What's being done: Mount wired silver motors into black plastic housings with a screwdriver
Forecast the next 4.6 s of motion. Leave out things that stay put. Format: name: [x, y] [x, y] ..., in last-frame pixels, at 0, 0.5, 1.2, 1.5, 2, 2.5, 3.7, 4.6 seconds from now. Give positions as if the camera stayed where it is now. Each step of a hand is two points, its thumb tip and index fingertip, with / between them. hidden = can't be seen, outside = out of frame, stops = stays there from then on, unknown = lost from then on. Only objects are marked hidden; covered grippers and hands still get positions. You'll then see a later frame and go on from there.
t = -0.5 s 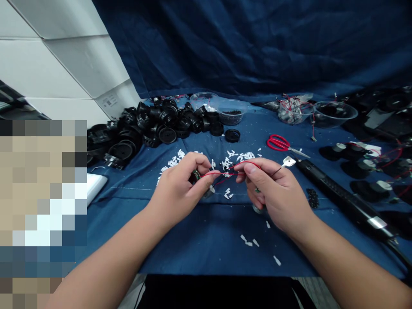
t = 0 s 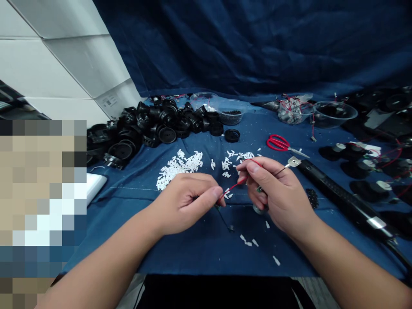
silver motor with red and black wires: hidden hidden [173, 178] [186, 179] hidden hidden hidden [256, 165]
silver motor with red and black wires: [257, 207] [255, 208] [251, 210] [246, 213] [245, 208] hidden [235, 203] [243, 215]
left hand: [223, 191]/[223, 208] [234, 195]/[234, 201] [175, 150]/[172, 170] [207, 169]/[199, 176] [227, 180]/[222, 176] [227, 189]/[230, 190] [198, 157]/[208, 172] [247, 157]/[245, 141]
right hand: [249, 163]/[237, 169] [244, 184]/[232, 192] [226, 183]/[222, 183] [230, 175]/[221, 178] [233, 175]/[223, 177] [241, 171]/[218, 171] [254, 159]/[238, 165] [266, 160]/[269, 153]

